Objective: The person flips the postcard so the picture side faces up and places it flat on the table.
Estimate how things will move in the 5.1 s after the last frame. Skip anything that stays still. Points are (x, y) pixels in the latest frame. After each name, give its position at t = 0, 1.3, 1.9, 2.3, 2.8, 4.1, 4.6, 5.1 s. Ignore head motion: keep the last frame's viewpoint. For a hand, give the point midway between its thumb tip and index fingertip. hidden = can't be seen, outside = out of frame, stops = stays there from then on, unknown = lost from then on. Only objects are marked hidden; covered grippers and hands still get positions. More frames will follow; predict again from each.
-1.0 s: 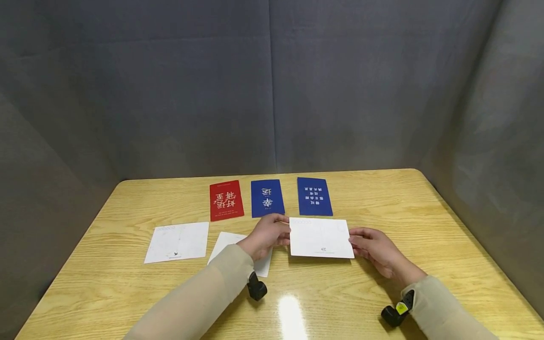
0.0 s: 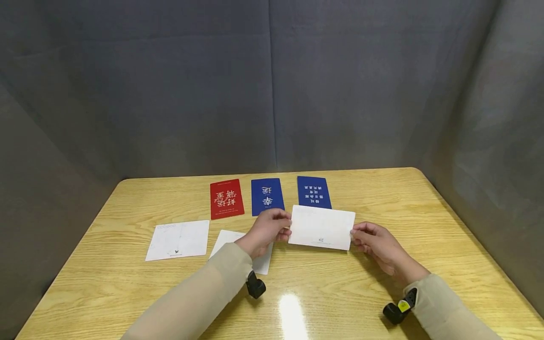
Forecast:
left hand: (292, 218) (294, 225) (295, 226) (296, 227) (287, 222) (216, 207) (194, 213) (181, 217)
right hand: (346, 228) (347, 231) (350, 230) (348, 231) (343, 225) (274, 220) (253, 226) (234, 224)

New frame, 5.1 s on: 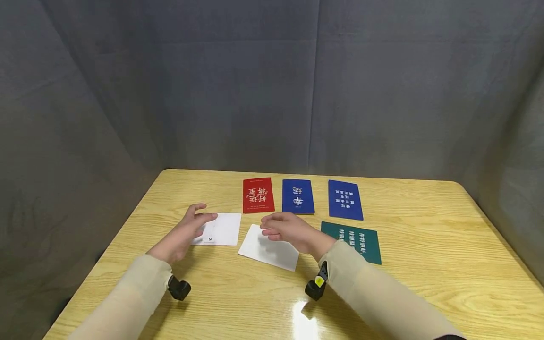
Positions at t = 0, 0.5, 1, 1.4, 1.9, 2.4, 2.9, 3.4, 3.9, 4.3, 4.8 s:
left hand: (216, 209) (205, 209) (196, 207) (198, 210) (190, 210) (192, 216) (194, 211) (196, 220) (187, 219) (188, 219) (190, 222)
right hand: (265, 220) (250, 222) (241, 220) (238, 221) (238, 220) (234, 222) (236, 222) (239, 223) stops

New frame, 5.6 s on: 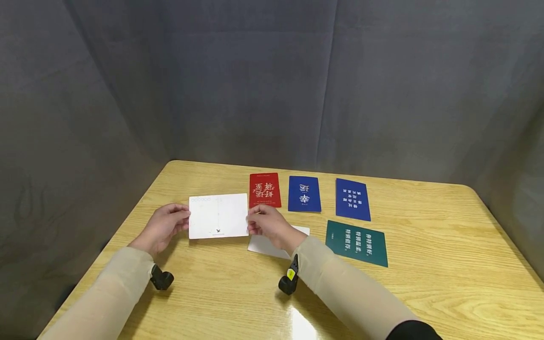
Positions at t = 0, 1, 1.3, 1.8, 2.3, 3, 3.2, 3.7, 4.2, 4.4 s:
left hand: (197, 210) (191, 202) (191, 202) (193, 205) (196, 206) (195, 209) (198, 208) (196, 207) (210, 207) (222, 208)
right hand: (250, 215) (248, 214) (249, 215) (247, 216) (249, 216) (244, 219) (244, 219) (242, 218) (254, 219) (266, 219)

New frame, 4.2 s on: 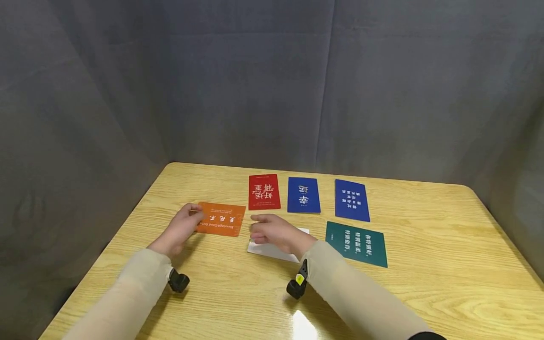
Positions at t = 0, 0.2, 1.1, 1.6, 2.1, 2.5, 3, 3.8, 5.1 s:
left hand: (209, 209) (221, 209) (249, 215) (257, 220) stops
right hand: (253, 220) (266, 220) (312, 232) (314, 235) (316, 233) (314, 235) (310, 233) (309, 232) (315, 227)

